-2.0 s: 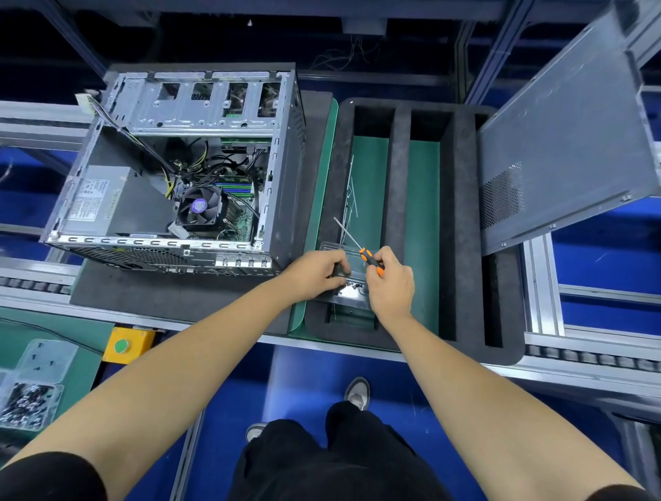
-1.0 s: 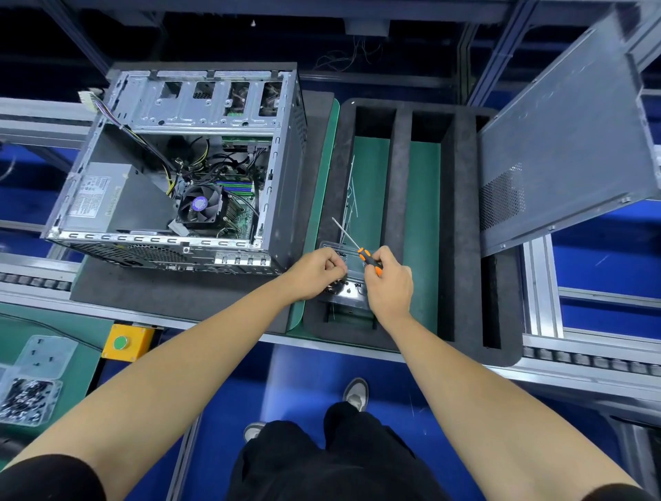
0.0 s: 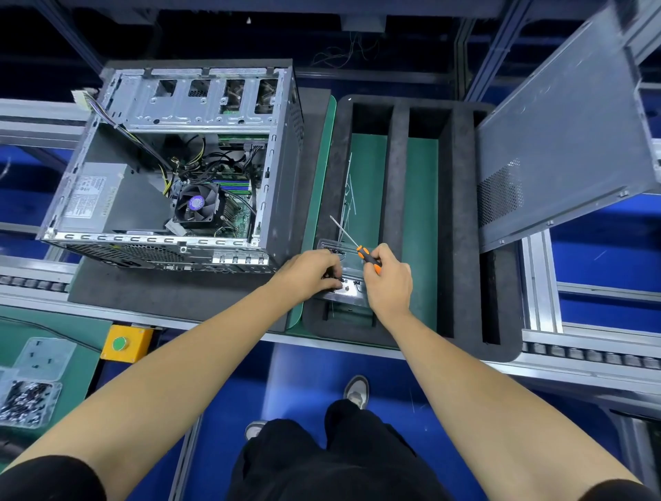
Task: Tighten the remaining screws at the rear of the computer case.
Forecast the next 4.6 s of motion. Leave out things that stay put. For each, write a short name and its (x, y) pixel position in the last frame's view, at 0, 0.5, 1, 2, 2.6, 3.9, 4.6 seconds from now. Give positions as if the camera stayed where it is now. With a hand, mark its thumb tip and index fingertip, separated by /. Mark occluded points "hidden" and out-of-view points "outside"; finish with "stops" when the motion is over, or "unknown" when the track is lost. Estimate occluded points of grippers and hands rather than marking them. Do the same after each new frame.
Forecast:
orange and black screwdriver: (360, 249) (361, 249) (360, 249) (333, 221) (333, 221) (94, 289) (82, 288)
left hand: (341, 284)/(337, 275) (324, 260)/(326, 262) (342, 289)/(350, 286) (335, 227)/(344, 237) (334, 237)/(341, 246) (50, 265)/(43, 271) (36, 269)/(26, 272)
right hand: (373, 266)/(371, 268) (374, 267)/(371, 267) (373, 267)/(372, 268) (337, 241)/(346, 244) (330, 238)/(350, 246) (117, 299)/(112, 297) (102, 299)/(101, 294)

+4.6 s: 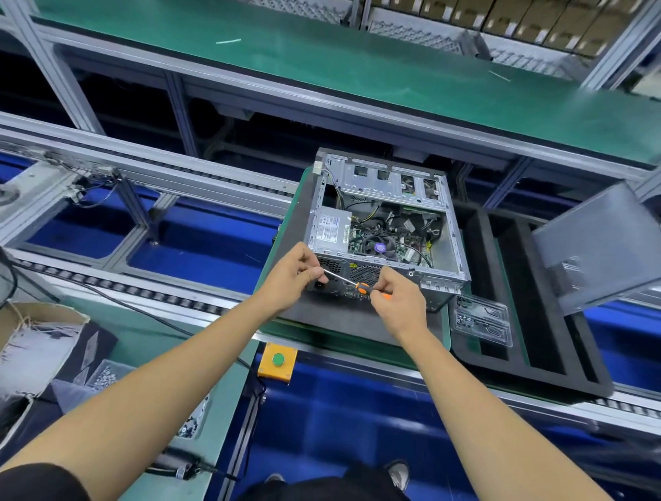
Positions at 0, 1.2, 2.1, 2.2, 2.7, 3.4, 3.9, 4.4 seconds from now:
orange and black screwdriver: (359, 286) (360, 297) (361, 311) (361, 311) (362, 309) (362, 309) (357, 305) (350, 304)
left hand: (320, 269)/(315, 269) (328, 276)/(333, 277) (330, 274)/(333, 283) (330, 275)/(333, 284) (332, 273)/(334, 282) (336, 272)/(342, 280) (342, 264)/(352, 272) (342, 260)/(351, 272)
right hand: (376, 296)/(379, 292) (369, 311)/(376, 310) (371, 325)/(376, 326) (371, 325)/(377, 327) (372, 324)/(379, 323) (371, 322)/(379, 327) (360, 321)/(366, 326) (352, 321)/(356, 326)

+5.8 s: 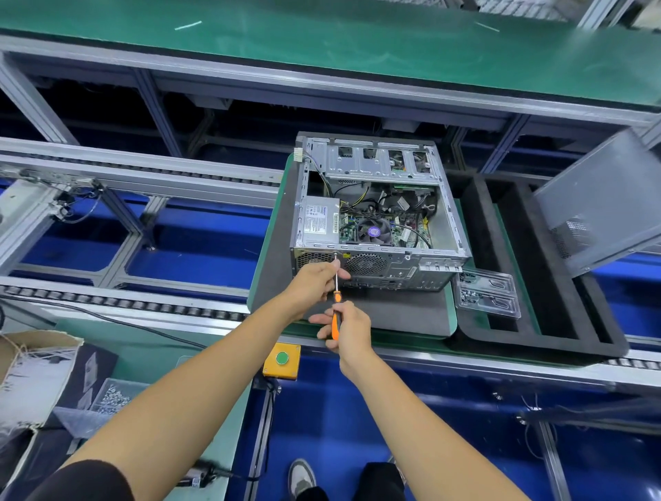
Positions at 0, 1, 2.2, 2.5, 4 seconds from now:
left hand: (335, 260)/(345, 277) (334, 259)/(343, 276) (341, 263)/(337, 275) (344, 259)/(334, 274) (314, 300)/(321, 290)
right hand: (334, 311)/(327, 315) (334, 309)/(325, 311) (337, 308)/(332, 313) (337, 314)/(337, 316) (342, 324)/(337, 328)

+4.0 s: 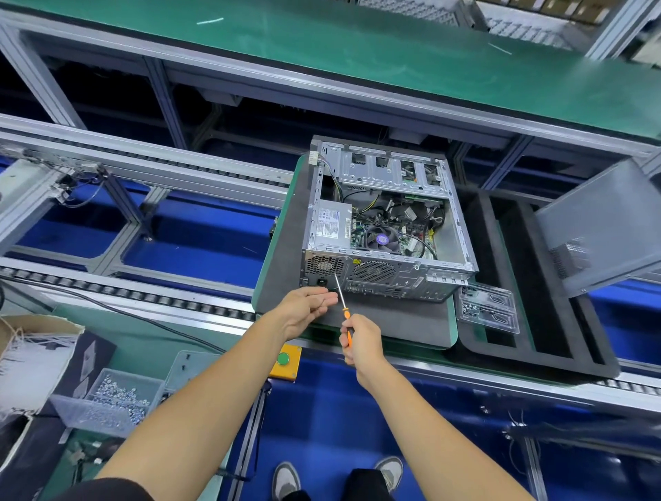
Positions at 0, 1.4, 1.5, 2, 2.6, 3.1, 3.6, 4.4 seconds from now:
orange and black screwdriver: (346, 312) (333, 315) (334, 313) (332, 310) (323, 304) (319, 297) stops
left hand: (320, 303)/(328, 293) (301, 272)/(307, 285) (302, 273)/(306, 284) (305, 266)/(314, 277) (310, 257)/(321, 266) (310, 255)/(324, 263) (311, 256)/(326, 267) (312, 257)/(323, 273)
right hand: (348, 328)/(344, 332) (340, 328)/(346, 331) (340, 327)/(346, 329) (336, 325)/(339, 323) (325, 317)/(325, 323) (318, 308)/(319, 317) (315, 308)/(312, 314) (312, 310)/(309, 313)

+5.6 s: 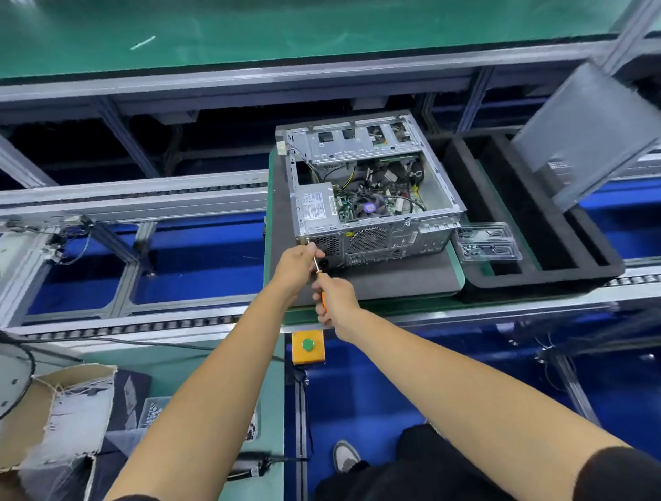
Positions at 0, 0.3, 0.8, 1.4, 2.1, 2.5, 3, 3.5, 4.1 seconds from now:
orange and black screwdriver: (319, 275) (320, 276) (315, 277) (317, 276) (320, 275) (317, 277) (314, 278) (325, 284) (332, 293)
left hand: (310, 242)/(322, 257) (308, 241)/(320, 256) (308, 244)/(319, 262) (310, 245)/(318, 263) (311, 241)/(318, 259) (310, 241)/(318, 257) (304, 238)/(314, 255) (302, 264)/(308, 266) (306, 267)/(307, 266)
right hand: (317, 286)/(314, 292) (320, 286)/(310, 294) (314, 284)/(302, 292) (310, 284)/(308, 295) (315, 282)/(313, 292) (314, 283)/(306, 292) (311, 290)/(308, 291) (326, 299)/(325, 300) (342, 306)/(344, 305)

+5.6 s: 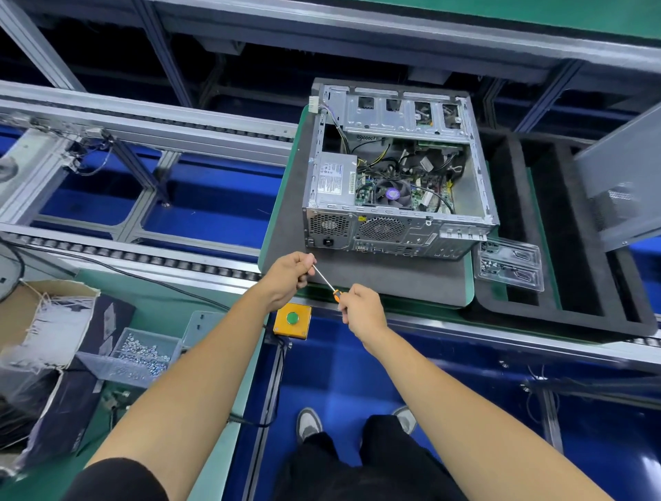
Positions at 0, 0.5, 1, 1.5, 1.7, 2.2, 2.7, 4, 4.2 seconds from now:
orange and black screwdriver: (337, 293) (336, 291) (329, 284) (330, 288) (330, 286) (330, 285) (328, 283) (316, 279) (314, 280)
left hand: (310, 259)/(313, 267) (311, 261)/(308, 265) (310, 249)/(314, 257) (308, 250)/(311, 255) (306, 249)/(312, 254) (307, 244)/(310, 257) (309, 244)/(315, 253) (314, 239)/(309, 262) (313, 242)/(316, 260)
right hand: (343, 301)/(346, 309) (341, 296)/(346, 303) (334, 295)/(337, 301) (337, 300)/(340, 304) (336, 295)/(339, 301) (335, 294)/(338, 300) (334, 292)/(336, 299) (315, 293)/(314, 295) (314, 292)/(312, 293)

